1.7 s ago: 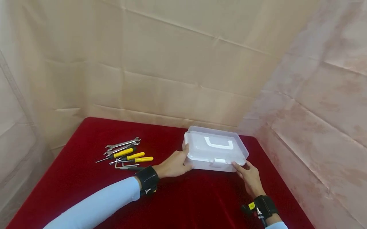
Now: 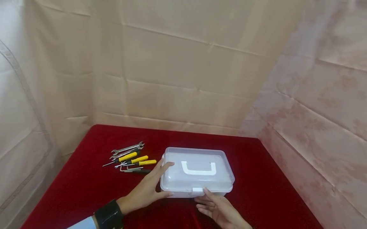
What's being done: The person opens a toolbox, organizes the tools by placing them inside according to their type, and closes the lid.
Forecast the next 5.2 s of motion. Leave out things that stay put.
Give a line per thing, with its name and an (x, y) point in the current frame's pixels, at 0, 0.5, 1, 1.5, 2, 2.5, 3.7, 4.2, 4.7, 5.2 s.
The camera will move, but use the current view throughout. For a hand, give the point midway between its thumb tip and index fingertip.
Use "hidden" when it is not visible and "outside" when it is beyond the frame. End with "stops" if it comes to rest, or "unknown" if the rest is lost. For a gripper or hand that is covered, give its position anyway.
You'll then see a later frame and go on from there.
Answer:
right hand: (205, 190) (202, 195) (203, 196) (205, 201) (214, 199) (226, 179) (236, 154) (229, 135) (225, 132) (222, 135)

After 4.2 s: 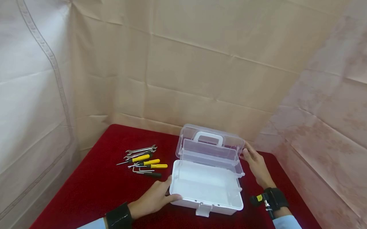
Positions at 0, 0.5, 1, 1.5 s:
right hand: (243, 147) (239, 143) (235, 146) (234, 149)

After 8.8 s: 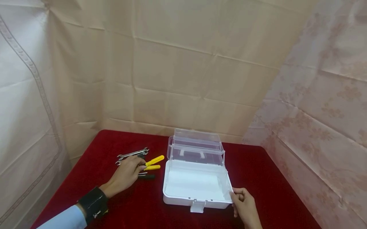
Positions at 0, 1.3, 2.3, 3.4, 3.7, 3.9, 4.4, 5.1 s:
yellow and black screwdriver: (147, 164) (152, 166) (157, 168) (161, 171) (163, 173) (164, 173) (168, 174) (177, 178)
left hand: (146, 167) (152, 168) (156, 170) (161, 173) (163, 175) (164, 175) (168, 176) (177, 180)

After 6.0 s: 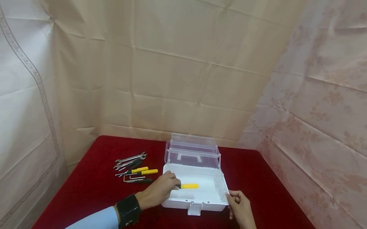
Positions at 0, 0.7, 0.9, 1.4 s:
yellow and black screwdriver: (181, 186) (183, 196) (183, 197) hidden
left hand: (180, 188) (181, 195) stops

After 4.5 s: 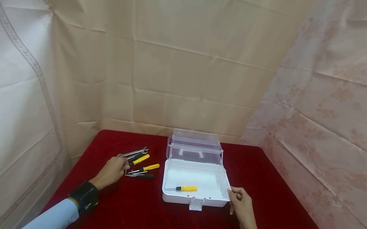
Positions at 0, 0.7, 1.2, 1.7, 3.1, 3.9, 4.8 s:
yellow and black screwdriver: hidden (135, 162) (137, 164) (140, 163) (146, 164) (148, 165) (153, 166)

